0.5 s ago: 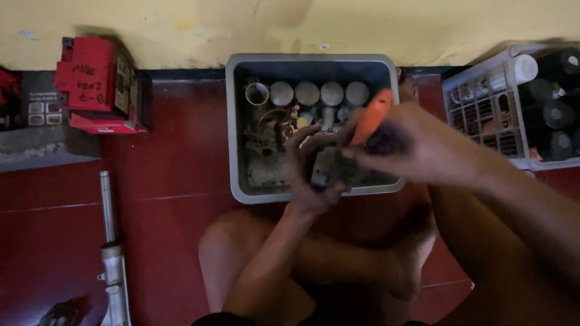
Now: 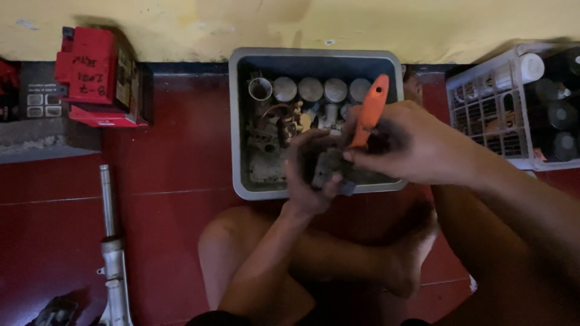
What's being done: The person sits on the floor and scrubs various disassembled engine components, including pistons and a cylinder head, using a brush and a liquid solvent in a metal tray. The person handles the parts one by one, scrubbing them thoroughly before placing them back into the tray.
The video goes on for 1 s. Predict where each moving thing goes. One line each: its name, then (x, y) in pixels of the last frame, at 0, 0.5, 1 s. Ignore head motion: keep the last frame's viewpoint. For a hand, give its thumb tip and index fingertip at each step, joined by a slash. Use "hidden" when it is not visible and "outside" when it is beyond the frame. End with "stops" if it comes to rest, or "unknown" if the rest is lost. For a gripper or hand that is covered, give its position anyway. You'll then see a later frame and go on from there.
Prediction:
orange-handled brush: (362, 129) (375, 123) (358, 128)
grey metal engine part: (331, 171) (298, 149) (302, 154)
left hand: (337, 174)/(323, 133) (261, 123)/(293, 109) (276, 127)/(309, 117)
right hand: (348, 158)/(351, 152) (355, 149)/(356, 142) (344, 152)/(339, 136)

